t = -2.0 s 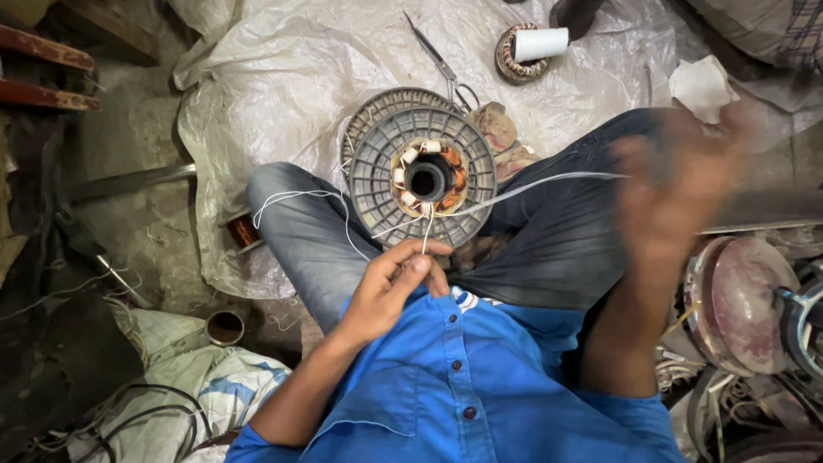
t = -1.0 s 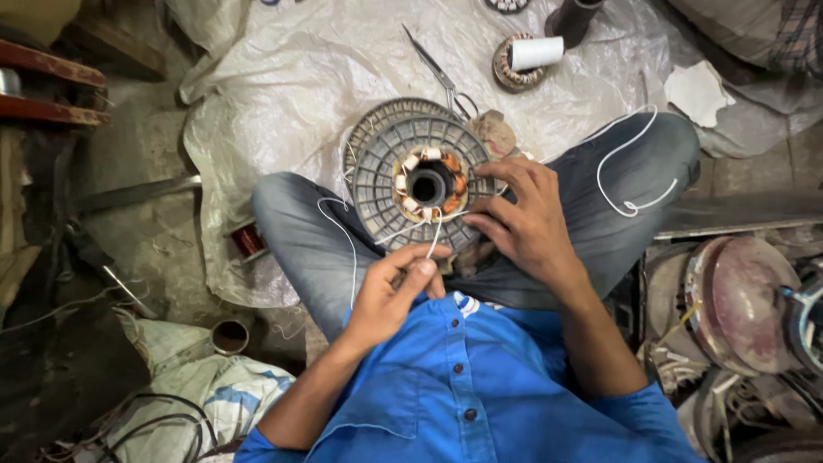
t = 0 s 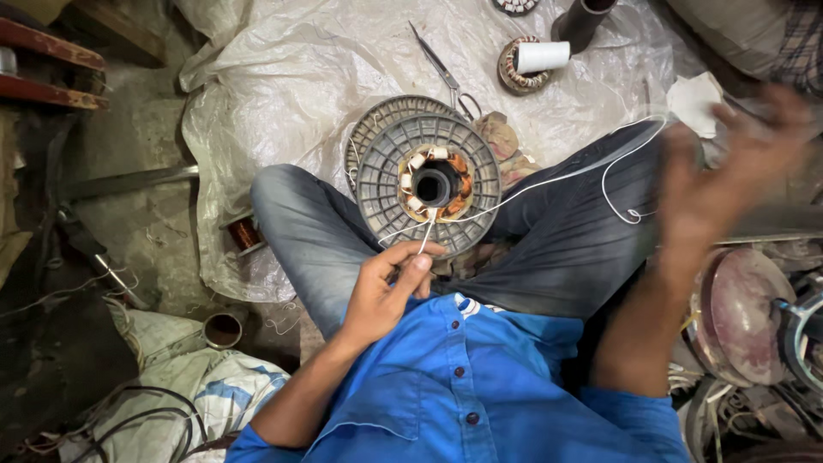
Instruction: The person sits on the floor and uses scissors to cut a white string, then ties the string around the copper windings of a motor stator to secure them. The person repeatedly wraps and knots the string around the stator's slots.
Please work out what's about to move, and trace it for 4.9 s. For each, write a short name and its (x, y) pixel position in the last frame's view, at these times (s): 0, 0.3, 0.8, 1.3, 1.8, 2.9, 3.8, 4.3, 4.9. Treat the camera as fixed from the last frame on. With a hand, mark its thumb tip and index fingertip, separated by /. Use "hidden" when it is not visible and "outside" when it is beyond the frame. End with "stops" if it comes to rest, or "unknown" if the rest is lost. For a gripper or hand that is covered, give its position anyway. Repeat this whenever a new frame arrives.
white string: (468, 217) (453, 218) (472, 209) (492, 205) (502, 204) (471, 214) (482, 210) (472, 215) (459, 210)
left hand: (425, 260)/(442, 253) (432, 265)/(449, 259) (431, 264)/(448, 258) (423, 267)/(439, 263) (422, 268)/(438, 264) (426, 274)/(448, 274) (432, 245)/(463, 248) (442, 183)/(444, 160) (439, 221)/(441, 205)
right hand: (671, 124)/(706, 115) (480, 231)/(489, 216) (491, 233)/(505, 197) (684, 140)/(745, 126) (566, 189)/(569, 195) (469, 235)/(485, 208) (458, 262)/(454, 241) (470, 240)/(474, 233) (454, 244)/(456, 234)

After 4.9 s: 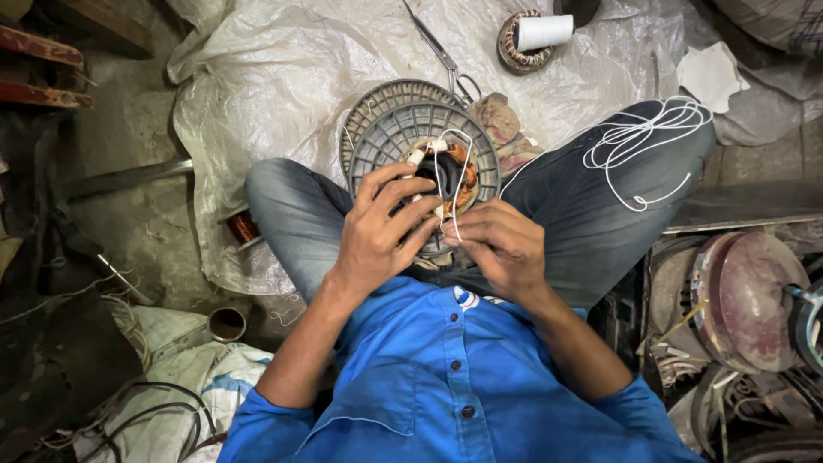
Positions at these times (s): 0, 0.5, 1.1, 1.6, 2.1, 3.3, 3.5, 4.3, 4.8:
white string: (455, 206) (435, 192) (445, 209) (551, 196) (556, 178) (532, 219) (528, 214) (543, 219) (510, 214)
left hand: (435, 218)/(436, 202) (435, 219)/(432, 202) (439, 220)/(436, 201) (437, 218)/(438, 200) (439, 220)/(440, 202) (425, 221)/(422, 205) (427, 220)/(426, 202) (446, 319)/(439, 273) (330, 265)/(332, 246)
right hand: (452, 241)/(453, 232) (445, 195)/(450, 186) (459, 202)/(479, 185) (683, 173)/(682, 178) (457, 243)/(468, 225) (434, 268)/(432, 272) (431, 270)/(432, 268) (485, 310)/(492, 293) (626, 188)/(641, 187)

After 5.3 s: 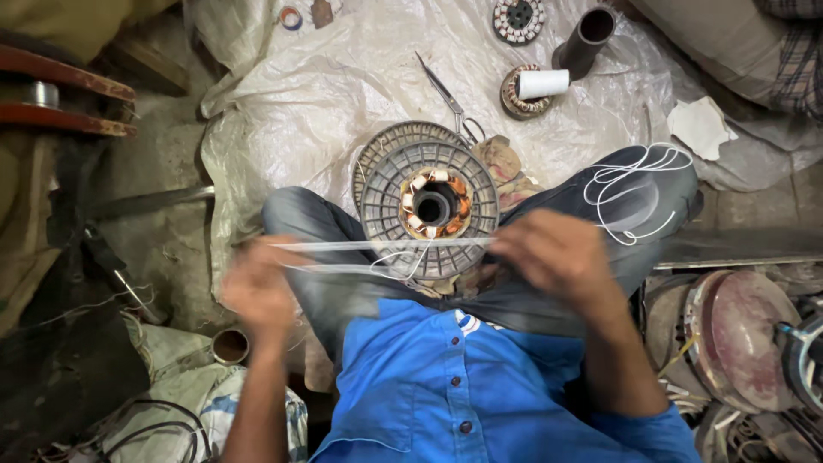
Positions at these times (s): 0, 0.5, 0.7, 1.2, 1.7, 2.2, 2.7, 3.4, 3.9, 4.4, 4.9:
white string: (418, 243) (418, 277) (395, 206) (407, 254) (413, 276) (414, 215) (352, 223) (396, 259) (403, 301) (388, 343) (422, 319)
left hand: (273, 244)/(297, 247) (384, 290)/(394, 289) (170, 203)/(200, 202) (344, 252)/(358, 253) (420, 285)/(414, 255) (383, 272)/(318, 194) (191, 222)/(194, 216) (355, 260)/(367, 256) (369, 321)/(368, 317) (444, 294)/(445, 264) (436, 284)/(436, 271)
right hand: (493, 246)/(502, 239) (443, 277)/(458, 269) (514, 211)/(523, 205) (455, 260)/(462, 249) (428, 283)/(431, 268) (465, 255)/(465, 243) (507, 220)/(514, 213) (487, 253)/(484, 240) (509, 229)/(513, 218) (463, 295)/(458, 283) (475, 280)/(464, 273)

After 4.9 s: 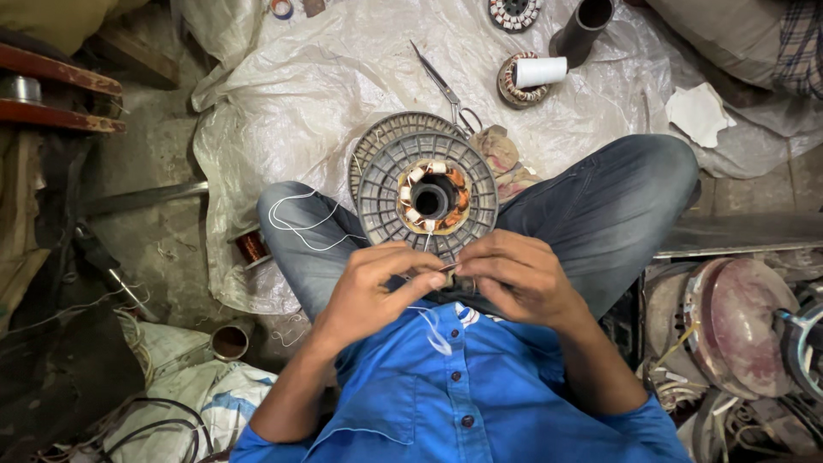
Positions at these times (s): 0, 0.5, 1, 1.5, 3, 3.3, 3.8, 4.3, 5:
white string: (424, 315) (431, 303) (332, 240) (431, 272) (322, 242) (344, 237) (435, 255) (437, 251) (433, 264)
left hand: (438, 279)/(438, 266) (442, 264)/(437, 255) (430, 242)/(425, 245) (431, 244)/(418, 202) (432, 262)/(433, 253) (432, 280)/(432, 270) (443, 329)/(446, 345) (433, 328)/(435, 341) (455, 331)/(466, 333)
right hand: (477, 274)/(466, 268) (470, 259)/(464, 249) (465, 269)/(467, 256) (490, 218)/(492, 214) (467, 225)/(469, 200) (461, 278)/(459, 257) (466, 294)/(447, 277) (458, 263)/(468, 247) (446, 344)/(435, 302)

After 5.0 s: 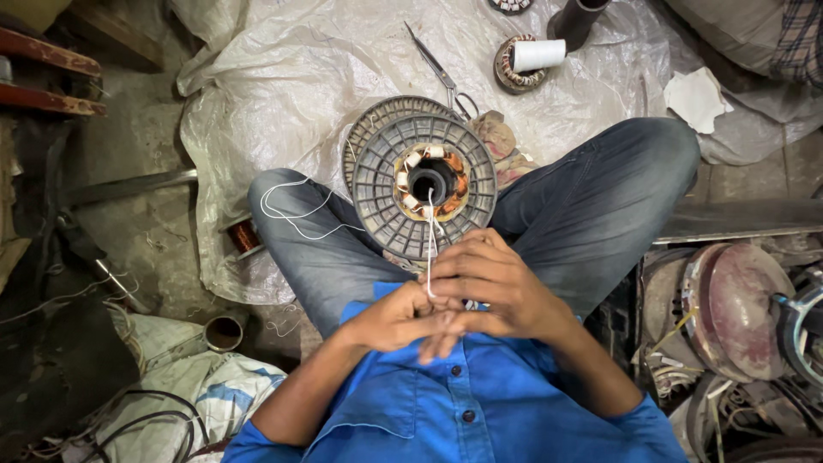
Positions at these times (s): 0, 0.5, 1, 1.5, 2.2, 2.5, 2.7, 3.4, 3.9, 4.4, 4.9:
white string: (430, 251) (444, 244) (433, 229) (472, 207) (439, 226) (487, 197) (478, 208) (453, 221) (477, 208) (521, 188) (540, 180)
left hand: (452, 319)/(463, 320) (430, 296)/(434, 311) (417, 260)/(434, 271) (414, 269)/(427, 264) (434, 268)/(448, 271) (426, 269)/(438, 267) (436, 271)/(448, 267) (447, 275)/(457, 274) (439, 270)/(450, 271) (432, 267)/(443, 270) (431, 269)/(442, 272)
right hand: (443, 332)/(433, 290) (472, 302)/(461, 282) (465, 308)/(456, 277) (653, 171)/(674, 152) (471, 236)/(480, 210) (677, 128)/(686, 135) (522, 207)/(548, 167) (471, 243)/(482, 216) (490, 236)/(511, 193) (619, 137)/(649, 122) (686, 127)/(702, 122)

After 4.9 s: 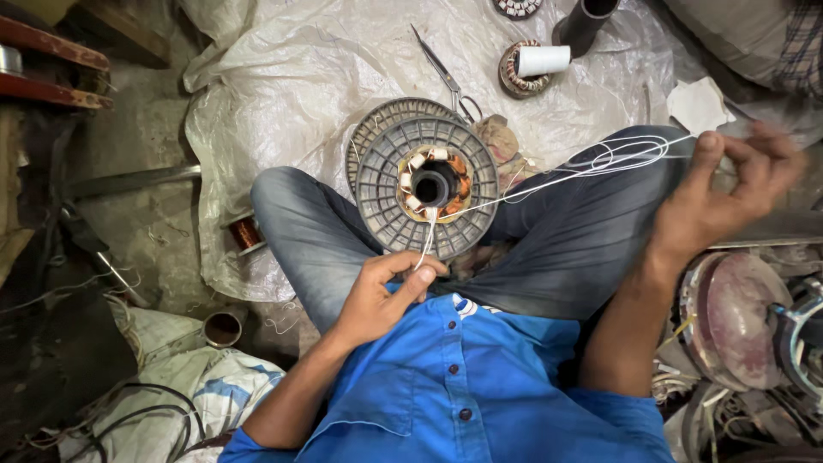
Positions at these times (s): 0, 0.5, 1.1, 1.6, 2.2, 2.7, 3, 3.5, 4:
white string: (540, 185) (540, 186) (537, 178) (504, 194) (490, 199) (480, 201) (481, 200) (481, 201) (454, 206)
left hand: (431, 271)/(442, 274) (428, 270)/(439, 271) (426, 269)/(437, 270) (430, 271)/(451, 270) (437, 215)/(432, 178) (430, 222)/(430, 203) (435, 218)/(430, 202) (425, 226)/(424, 204) (424, 225)/(424, 208)
right hand: (684, 137)/(700, 132) (666, 145)/(667, 156) (671, 126)/(679, 141) (517, 191)/(531, 180) (457, 250)/(460, 242) (449, 239)/(459, 236) (448, 240)/(457, 234) (444, 248)/(451, 242) (444, 217)/(452, 213)

